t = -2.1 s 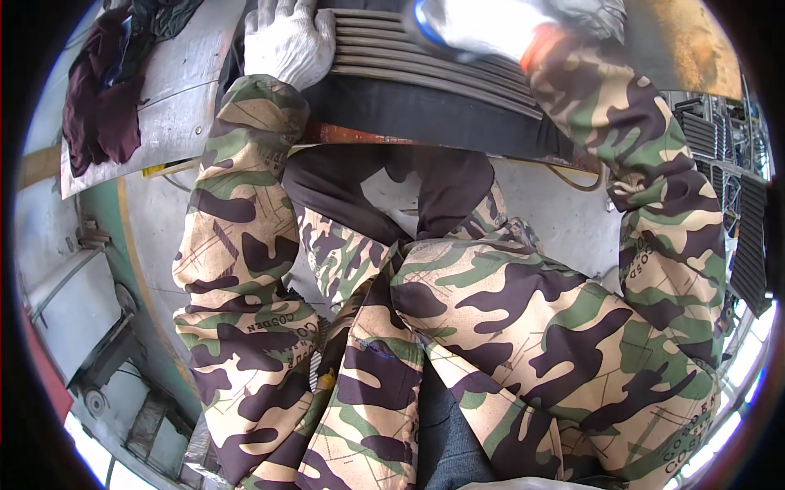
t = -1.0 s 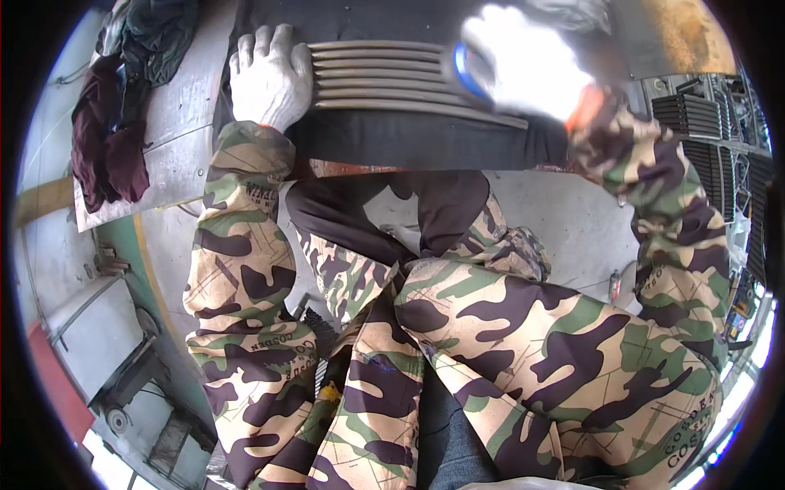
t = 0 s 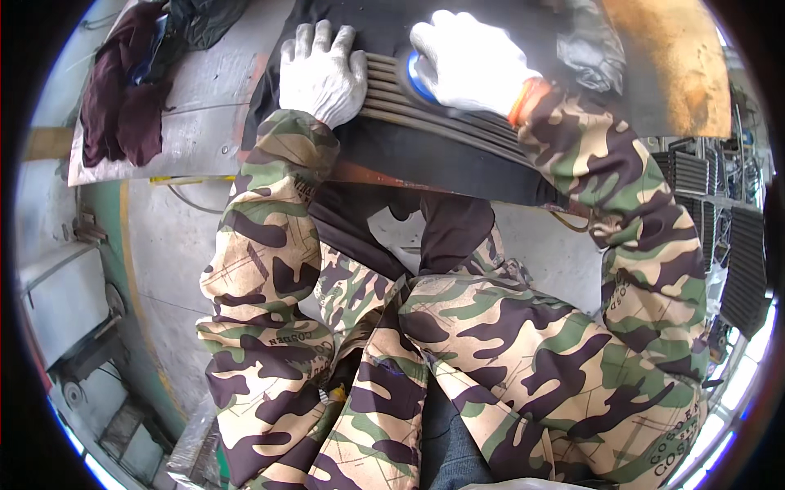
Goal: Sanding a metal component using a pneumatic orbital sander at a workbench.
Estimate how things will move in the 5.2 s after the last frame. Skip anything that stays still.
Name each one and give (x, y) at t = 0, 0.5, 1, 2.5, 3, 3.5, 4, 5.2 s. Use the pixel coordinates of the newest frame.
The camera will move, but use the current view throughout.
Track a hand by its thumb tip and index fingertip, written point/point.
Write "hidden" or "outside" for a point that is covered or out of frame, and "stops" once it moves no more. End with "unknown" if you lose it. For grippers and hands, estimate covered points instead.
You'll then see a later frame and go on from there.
blue pneumatic orbital sander: (434, 73) (444, 55) (427, 66) (417, 70) (421, 79) (451, 72) (495, 104) (472, 106)
bunch of metal rods: (423, 102) (429, 97) (427, 93) (409, 90) (419, 87) (431, 96) (424, 95) (403, 112)
left hand: (354, 50)/(347, 25) (361, 47)/(355, 23) (360, 40)/(353, 19) (359, 29)/(343, 8) (361, 27)/(344, 7) (353, 45)/(352, 32) (340, 45)/(331, 29) (329, 66)/(319, 45)
right hand: (425, 50)/(433, 36) (437, 37)/(446, 25) (422, 42)/(431, 31) (416, 47)/(425, 36) (418, 57)/(425, 45) (448, 51)/(456, 40) (494, 91)/(505, 80) (478, 93)/(476, 75)

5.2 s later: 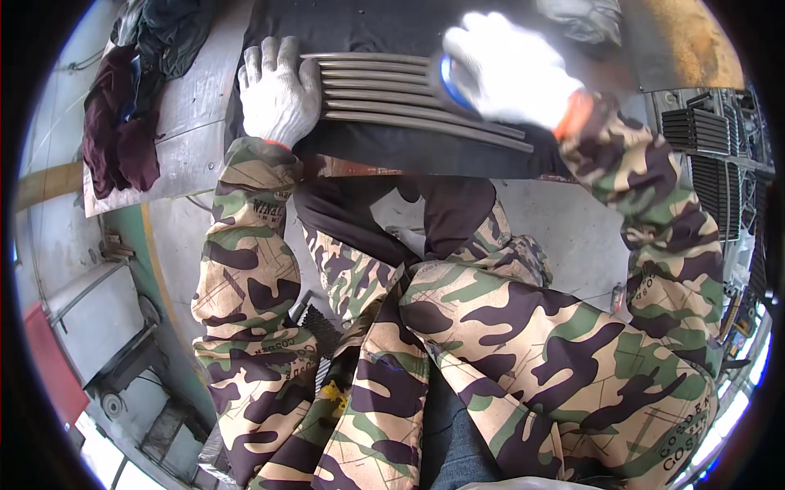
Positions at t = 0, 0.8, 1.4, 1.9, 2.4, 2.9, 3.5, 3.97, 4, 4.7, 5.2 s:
blue pneumatic orbital sander: (466, 78) (418, 63) (417, 52) (410, 40) (409, 66) (480, 67) (428, 51) (420, 63) (417, 57) (419, 49) (413, 73)
bunch of metal rods: (399, 92) (417, 88) (421, 87) (420, 83) (424, 82) (418, 85) (415, 89) (418, 87) (418, 87) (419, 92) (417, 96)
left hand: (316, 57)/(303, 39) (333, 54)/(322, 28) (335, 52)/(327, 25) (336, 45)/(326, 18) (340, 44)/(329, 17) (336, 50)/(326, 22) (329, 57)/(319, 33) (335, 58)/(324, 34) (336, 59)/(324, 34) (339, 56)/(332, 28) (336, 52)/(325, 28)
right hand: (470, 64)/(466, 45) (406, 41)/(413, 25) (404, 32)/(411, 17) (402, 23)/(406, 9) (400, 38)/(405, 23) (477, 56)/(489, 45) (419, 35)/(426, 23) (412, 40)/(418, 25) (409, 35)/(415, 21) (408, 30)/(412, 16) (406, 47)/(412, 34)

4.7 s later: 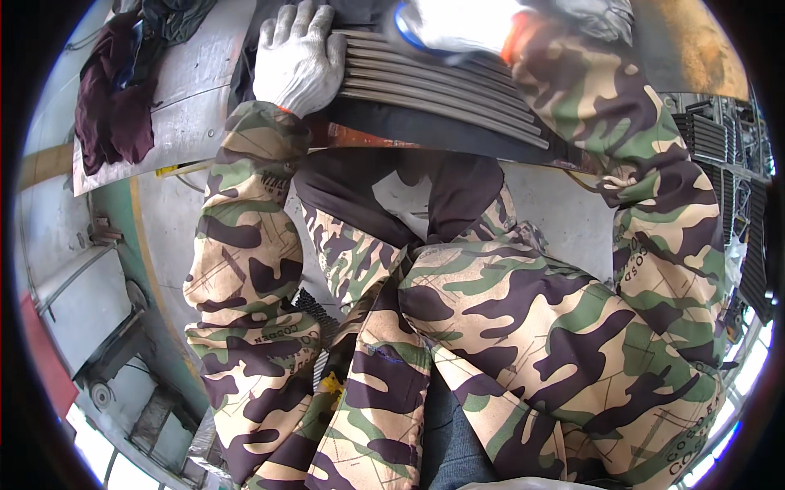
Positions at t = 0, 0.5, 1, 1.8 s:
blue pneumatic orbital sander: (421, 27) (414, 51) (456, 50) (424, 42)
left hand: (336, 35)/(329, 6) (332, 30)/(323, 6) (323, 24)/(314, 4) (330, 15)/(326, 4)
right hand: (411, 7)/outside (408, 23)/(415, 12) (454, 33)/(464, 22) (415, 16)/(419, 4)

